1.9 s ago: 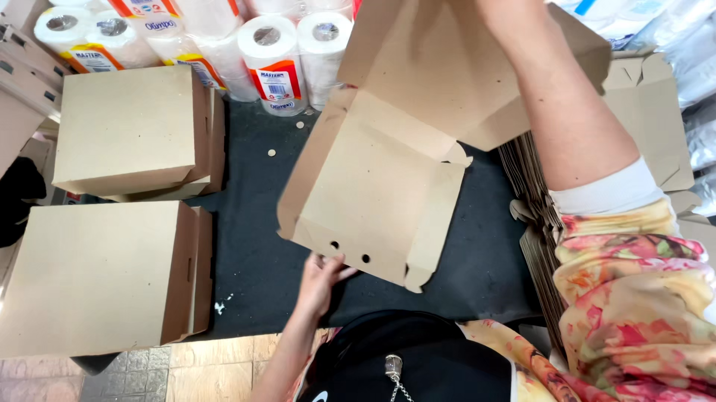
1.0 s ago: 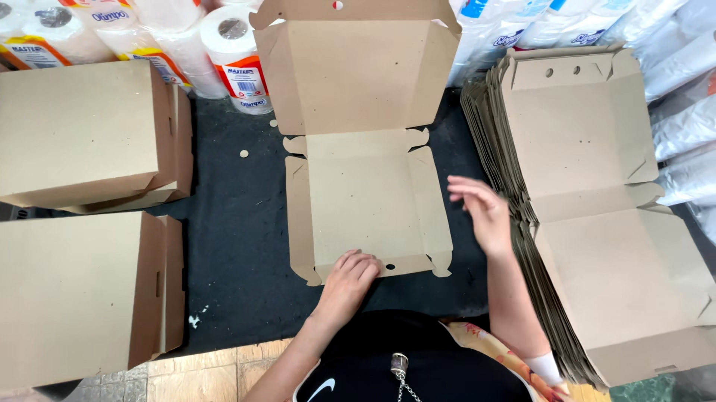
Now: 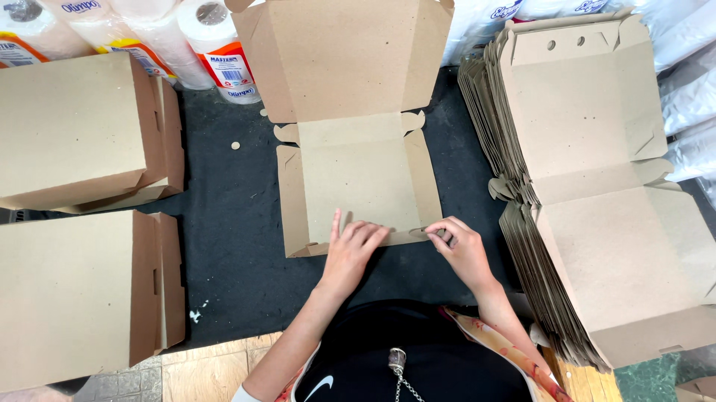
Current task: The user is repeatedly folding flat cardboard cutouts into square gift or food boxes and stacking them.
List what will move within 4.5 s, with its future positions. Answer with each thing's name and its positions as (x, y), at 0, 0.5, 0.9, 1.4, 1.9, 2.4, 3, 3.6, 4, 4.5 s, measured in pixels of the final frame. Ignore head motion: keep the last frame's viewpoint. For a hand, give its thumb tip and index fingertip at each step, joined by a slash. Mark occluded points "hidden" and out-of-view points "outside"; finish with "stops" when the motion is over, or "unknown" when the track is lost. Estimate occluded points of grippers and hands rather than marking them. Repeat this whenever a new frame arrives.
left hand: (381, 243)/(386, 229) (402, 234)/(404, 228) (401, 234)/(403, 222) (408, 246)/(408, 228) (275, 275)/(280, 253) (284, 257)/(283, 259) (317, 247)/(312, 248) (323, 248)/(316, 243) (364, 253)/(355, 238) (357, 244)/(358, 243)
right hand: (432, 236)/(429, 232) (440, 239)/(438, 232) (421, 240)/(425, 238) (417, 240)/(421, 229) (347, 254)/(346, 225) (340, 244)/(344, 243) (339, 244)/(343, 244) (338, 247)/(343, 243) (415, 131)/(431, 106) (415, 43)/(417, 40)

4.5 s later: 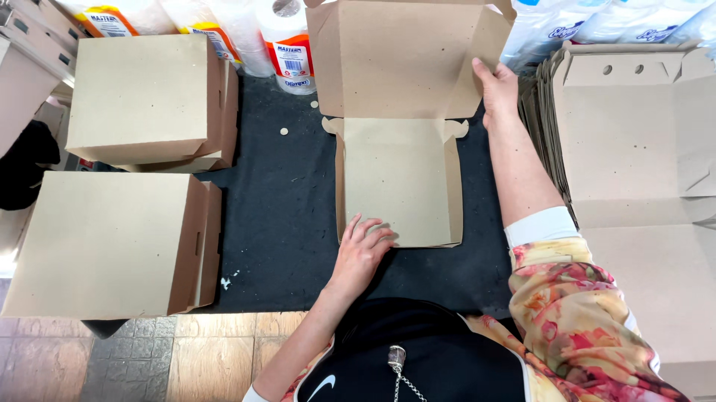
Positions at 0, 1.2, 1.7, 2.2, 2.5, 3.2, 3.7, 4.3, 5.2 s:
brown cardboard folding box: (394, 125) (467, 158) (453, 159) (453, 163) (451, 159) (444, 162) (446, 159) (364, 181) (349, 165)
left hand: (391, 244)/(391, 243) (382, 228)/(392, 196) (401, 254)/(393, 213) (398, 247)/(388, 207) (392, 245)/(386, 207) (388, 246)/(387, 206) (381, 233)/(382, 206) (270, 219)/(273, 219) (355, 231)/(359, 212)
right hand: (474, 59)/(475, 57) (583, 215)/(581, 204) (557, 218)/(543, 206) (456, 238)/(465, 215) (445, 216)/(445, 215) (426, 216)/(434, 217) (426, 212)/(437, 210) (477, 231)/(465, 225) (490, 202)/(488, 189)

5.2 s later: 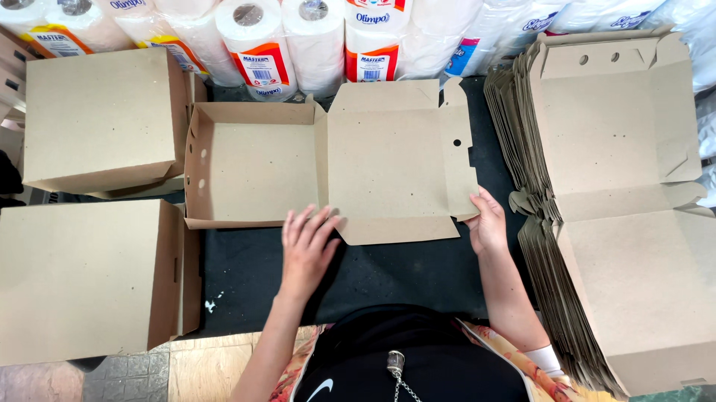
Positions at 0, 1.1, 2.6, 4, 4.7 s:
brown cardboard folding box: (327, 168) (329, 165) (327, 165) (365, 161) (361, 99)
left hand: (337, 236)/(338, 217) (383, 204)/(383, 206) (383, 206)/(380, 210) (382, 42)/(362, 46) (218, 16)/(214, 47)
right hand: (472, 194)/(470, 182) (470, 200)/(473, 198) (442, 210)/(445, 211) (519, 196)/(534, 160) (462, 204)/(490, 172)

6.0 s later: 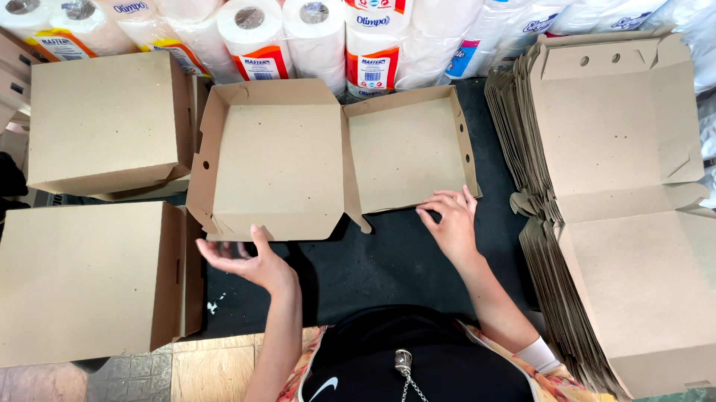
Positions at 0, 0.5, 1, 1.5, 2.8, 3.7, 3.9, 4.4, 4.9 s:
brown cardboard folding box: (347, 159) (345, 156) (348, 154) (352, 151) (400, 157) (397, 161) (396, 158) stops
left hand: (256, 226)/(201, 242) (343, 225)/(348, 199) (355, 210)/(350, 211) (362, 209)/(360, 206) (353, 239)/(365, 211) (263, 237)/(265, 232) (253, 231)/(254, 230) (277, 227)/(273, 229) (282, 225)/(243, 210)
right hand: (416, 211)/(419, 210) (420, 211)/(419, 209) (422, 211)/(418, 210) (422, 211)/(416, 211) (485, 203)/(479, 199) (379, 221)/(379, 218) (382, 210)/(385, 213) stops

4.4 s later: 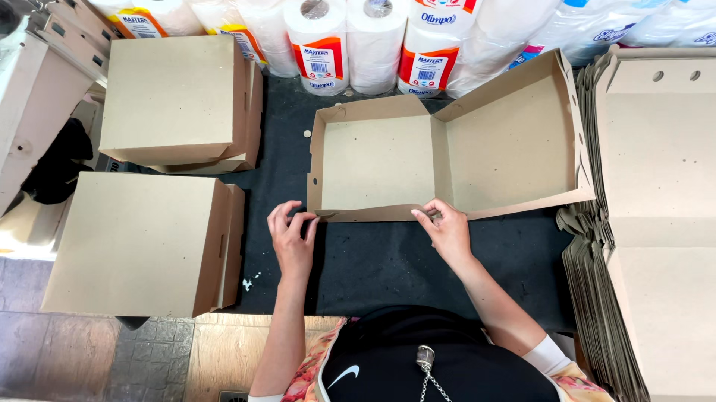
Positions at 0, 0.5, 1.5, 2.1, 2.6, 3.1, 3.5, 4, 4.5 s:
brown cardboard folding box: (441, 160) (442, 157) (452, 137) (438, 156) (436, 156) (432, 159) (427, 168) (278, 190) (120, 278)
left hand: (316, 217)/(312, 219) (321, 216)/(287, 197) (387, 130)/(362, 64) (380, 198)/(354, 152) (360, 192)/(357, 174) (365, 196)/(358, 180) (355, 204)/(359, 189) (266, 275)/(245, 253) (214, 336)/(158, 348)
right hand: (418, 214)/(424, 216) (421, 215)/(425, 216) (543, 206)/(558, 192) (519, 212)/(504, 197) (502, 198)/(498, 184) (488, 208)/(490, 196) (479, 210)/(487, 207) (390, 183)/(391, 172) (250, 222)/(245, 220)

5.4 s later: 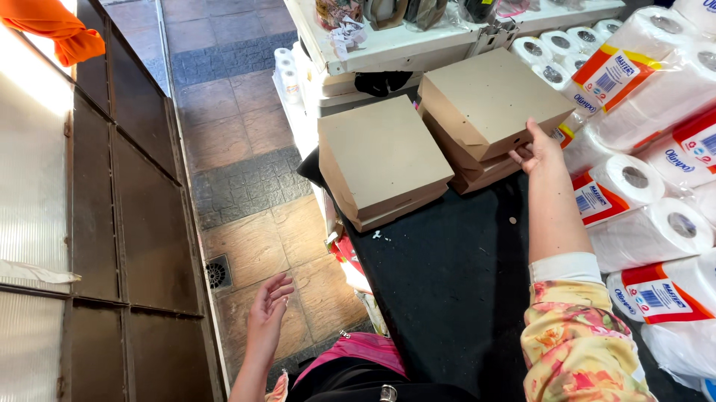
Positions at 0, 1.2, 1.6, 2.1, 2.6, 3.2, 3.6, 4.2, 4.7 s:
brown cardboard folding box: (494, 103) (481, 118) stops
brown cardboard folding box: outside outside outside outside outside outside outside outside (615, 316)
left hand: (284, 299)/(285, 276) (569, 398)/outside outside outside outside outside outside (450, 321)/(462, 332) (430, 311)/(475, 309)
right hand: (525, 117)/(537, 133) outside outside outside outside outside outside outside outside

